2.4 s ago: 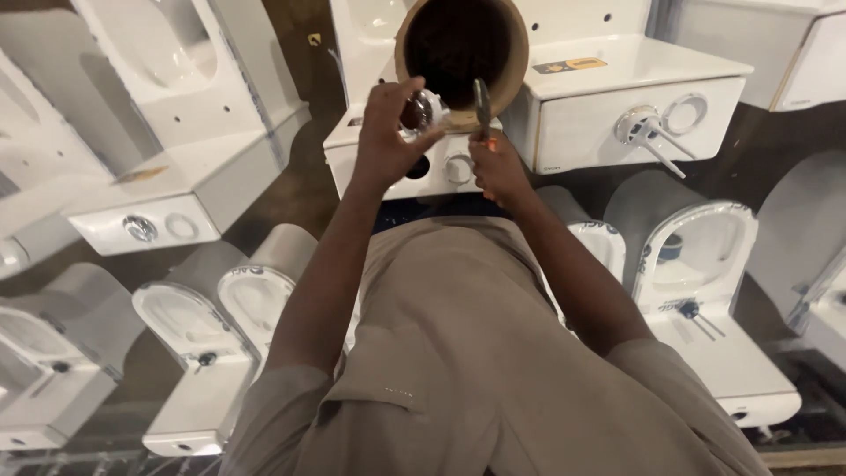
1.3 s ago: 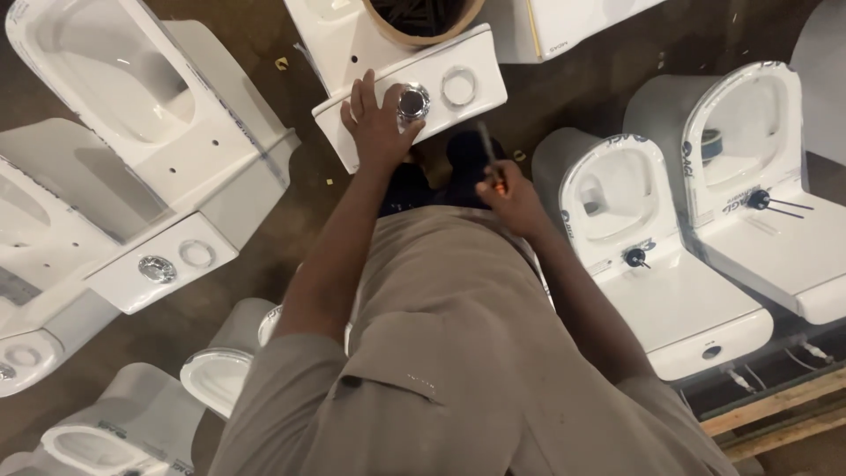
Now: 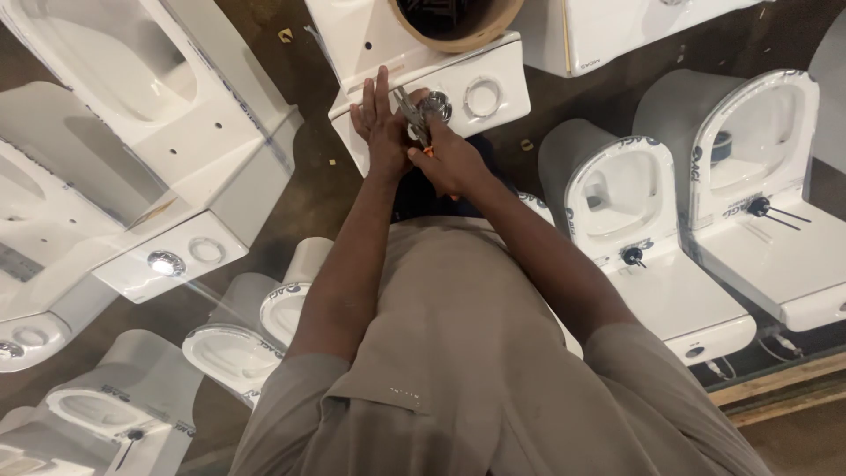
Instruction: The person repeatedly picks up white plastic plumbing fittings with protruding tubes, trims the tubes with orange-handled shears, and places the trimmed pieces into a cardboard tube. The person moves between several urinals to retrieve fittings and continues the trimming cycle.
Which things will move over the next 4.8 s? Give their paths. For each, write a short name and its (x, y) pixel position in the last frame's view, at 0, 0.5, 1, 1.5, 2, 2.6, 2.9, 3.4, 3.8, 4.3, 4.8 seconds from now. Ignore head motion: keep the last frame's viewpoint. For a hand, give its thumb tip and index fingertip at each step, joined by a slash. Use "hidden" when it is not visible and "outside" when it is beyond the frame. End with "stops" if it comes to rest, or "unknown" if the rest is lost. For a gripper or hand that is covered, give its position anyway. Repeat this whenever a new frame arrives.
orange-handled shears: (418, 127) (419, 130) (422, 127) (632, 187) (753, 150) (829, 88) (812, 113) outside outside outside outside
brown cardboard tube: (455, 11) (455, 11) (455, 11) (455, 11) outside outside outside stops
left hand: (430, 124)/(424, 95) (429, 124)/(422, 95) (430, 123)/(423, 92) (411, 31)/(378, 15) outside outside outside outside outside outside outside
right hand: (413, 154)/(429, 119) (414, 152)/(429, 120) (418, 151)/(427, 120) (612, 196)/(628, 189) (738, 150)/(737, 155) (818, 100)/(810, 105) (799, 124)/(788, 132) outside outside outside outside

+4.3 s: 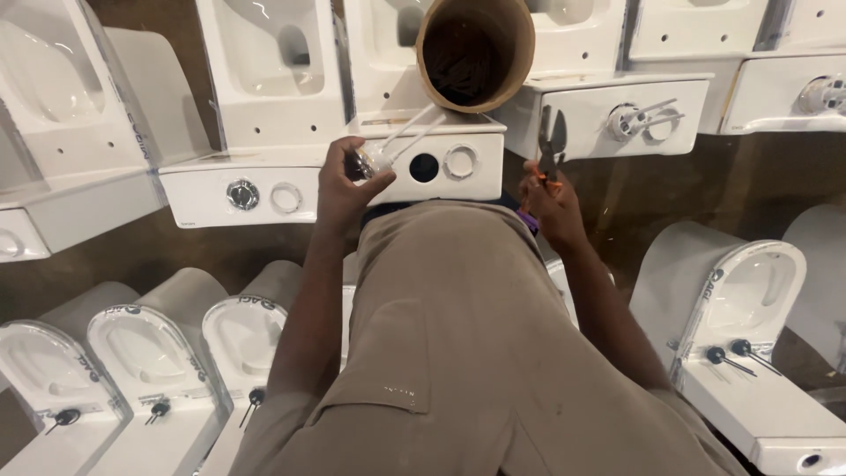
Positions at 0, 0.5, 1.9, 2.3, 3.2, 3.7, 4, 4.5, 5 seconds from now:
orange-handled shears: (549, 159) (521, 180) (464, 121) (465, 96) (466, 91) (476, 73) (480, 66) (470, 69) (469, 83)
white fitting with chrome button: (373, 159) (386, 141) (395, 122) (397, 99) (394, 91) (411, 67) (423, 54) (413, 60) (411, 64)
left hand: (391, 176)/(365, 144) (387, 156)/(376, 120) (382, 113)/(387, 95) (385, 83)/(391, 71) (385, 73)/(389, 63) (406, 46)/(406, 40) (424, 28)/(419, 27) (411, 32)/(407, 36) (411, 43)/(401, 31)
right hand: (533, 179)/(526, 166) (506, 196)/(503, 183) (457, 148)/(459, 124) (457, 121)/(460, 101) (456, 115)/(461, 92) (466, 96)/(469, 91) (469, 86)/(471, 88) (459, 86)/(463, 90) (457, 102)/(459, 107)

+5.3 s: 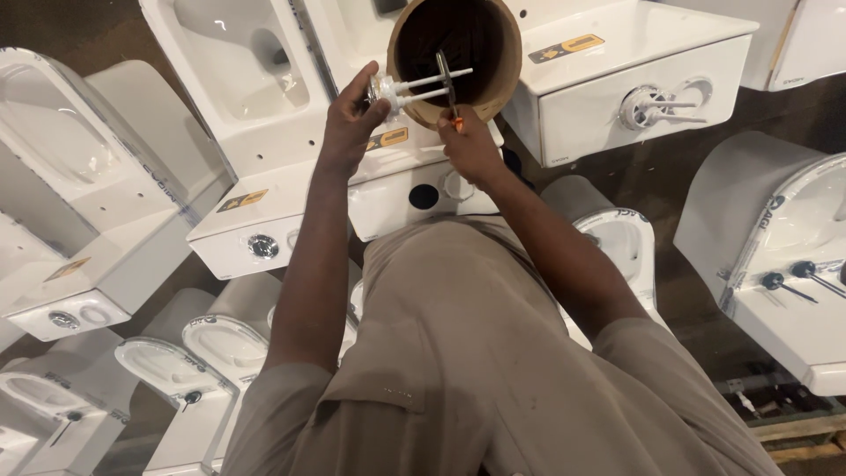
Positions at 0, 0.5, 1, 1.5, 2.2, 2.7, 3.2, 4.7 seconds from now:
orange-handled shears: (451, 95) (452, 85) (496, 197) (494, 259) (494, 280) (509, 283) (491, 260) (478, 234)
white fitting with chrome button: (389, 93) (390, 85) (390, 133) (401, 213) (434, 256) (446, 258) (447, 250) (418, 208)
left hand: (389, 103)/(374, 68) (388, 94)/(378, 60) (391, 161)/(372, 116) (416, 244)/(380, 203) (454, 291)/(410, 249) (443, 281)/(426, 239) (427, 266)/(439, 238) (424, 220)/(413, 196)
right hand: (439, 121)/(441, 122) (440, 107)/(442, 114) (517, 163)/(484, 179) (465, 221)/(455, 214) (464, 249)/(458, 237) (484, 251)/(473, 240) (469, 229)/(459, 219) (482, 265)/(481, 234)

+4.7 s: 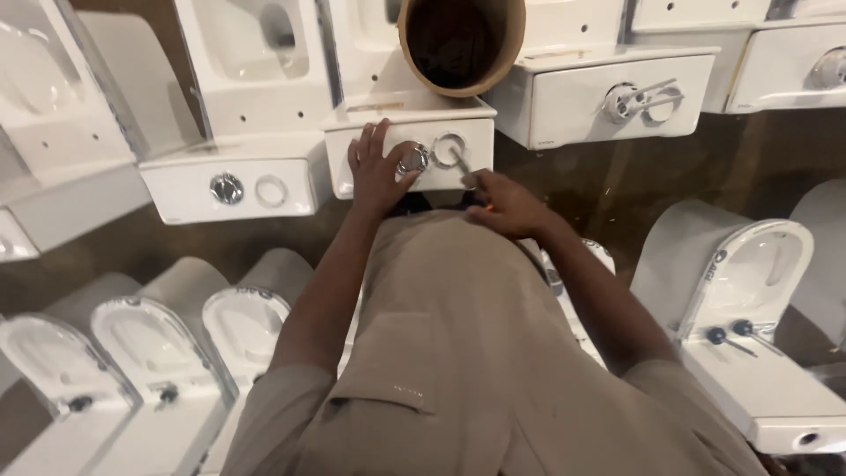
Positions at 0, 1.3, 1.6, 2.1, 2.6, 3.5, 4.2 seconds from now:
orange-handled shears: (472, 181) (391, 162) (408, 162) (404, 160) (479, 208) (505, 154) (466, 107)
white fitting with chrome button: (411, 157) (412, 150) (416, 151) (414, 152) (417, 153) (368, 150) (390, 81)
left hand: (415, 173)/(409, 143) (406, 159)/(409, 132) (404, 167)/(409, 135) (402, 164)/(408, 135) (417, 181)/(418, 137) (377, 173)/(353, 126) (391, 113)/(374, 56)
right hand: (471, 212)/(473, 184) (379, 183)/(399, 157) (391, 180)/(407, 164) (386, 178)/(405, 162) (459, 209)/(470, 185) (491, 176)/(488, 160) (458, 127)/(460, 111)

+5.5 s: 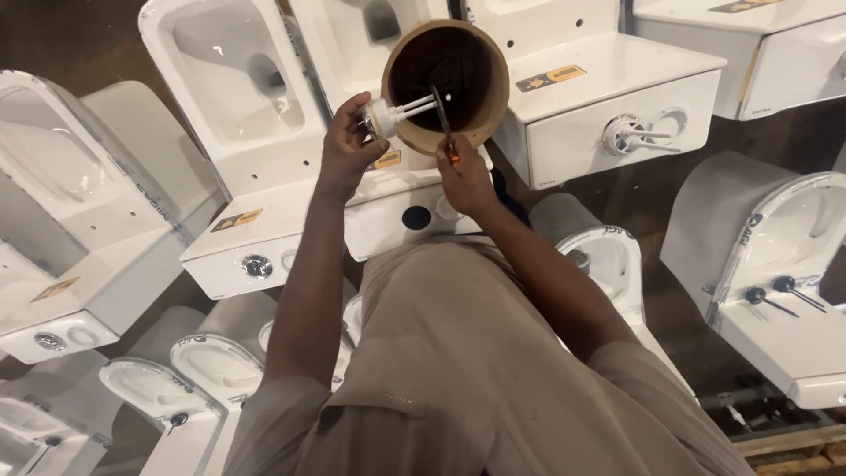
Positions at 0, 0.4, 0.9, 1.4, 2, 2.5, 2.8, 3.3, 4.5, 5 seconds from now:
orange-handled shears: (446, 130) (439, 137) (447, 121) (448, 119) (494, 220) (421, 267) (397, 244) (408, 245) (673, 274) (717, 235)
brown cardboard tube: (446, 87) (446, 87) (446, 87) (446, 87) (446, 87) (446, 87) (446, 87) (446, 87) outside outside
white fitting with chrome button: (383, 118) (380, 126) (392, 122) (393, 123) (417, 232) (419, 223) (416, 220) (417, 220) (437, 220) (437, 220)
left hand: (387, 147)/(370, 97) (383, 155)/(365, 105) (393, 151)/(381, 101) (397, 153)/(386, 104) (428, 252)/(409, 221) (422, 244)/(415, 215) (409, 232)/(411, 211) (411, 236)/(414, 212) (550, 21)/(545, 28) (646, 15)/(636, 27)
right hand: (441, 152)/(444, 149) (431, 162)/(432, 160) (437, 142)/(439, 147) (439, 140)/(442, 149) (481, 238)/(482, 239) (416, 286)/(429, 259) (395, 271)/(412, 234) (399, 262)/(413, 237) (678, 264)/(666, 267) (709, 237)/(700, 242)

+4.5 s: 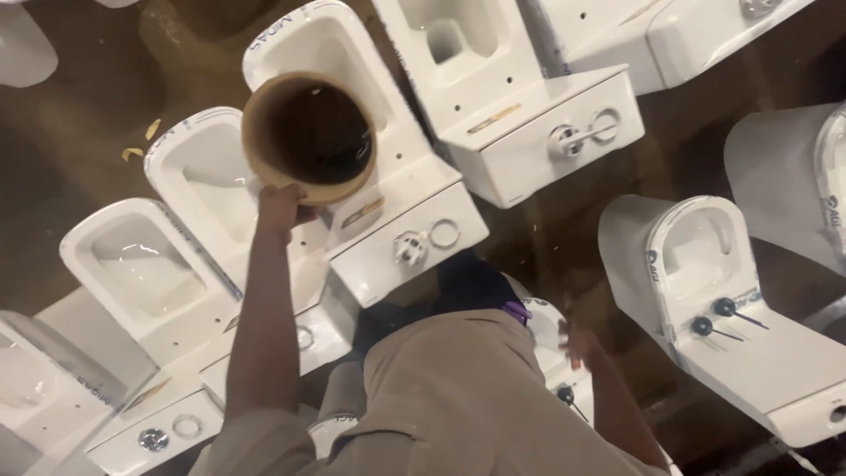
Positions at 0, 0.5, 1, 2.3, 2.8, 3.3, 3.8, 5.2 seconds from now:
orange-handled shears: (566, 337) (587, 290) (583, 273) (467, 227) (438, 231) (414, 216) (408, 201) (414, 133)
brown cardboard tube: (309, 138) (401, 118) (410, 118) stops
white fitting with chrome button: (411, 249) (411, 249) (415, 249) (374, 257) (365, 244) (359, 238) (357, 225) (368, 147)
left hand: (301, 189)/(307, 192) (388, 159)/(391, 166) (413, 268)/(405, 241) (346, 262)/(354, 245) (332, 248)/(349, 235) (328, 240)/(345, 229) (326, 223)/(341, 210) (357, 141)/(350, 128)
right hand: (564, 327)/(560, 331) (579, 294)/(577, 300) (570, 282)/(570, 280) (472, 248)/(460, 230) (440, 250)/(430, 228) (420, 240)/(410, 218) (411, 225)/(407, 207) (410, 155)/(414, 158)

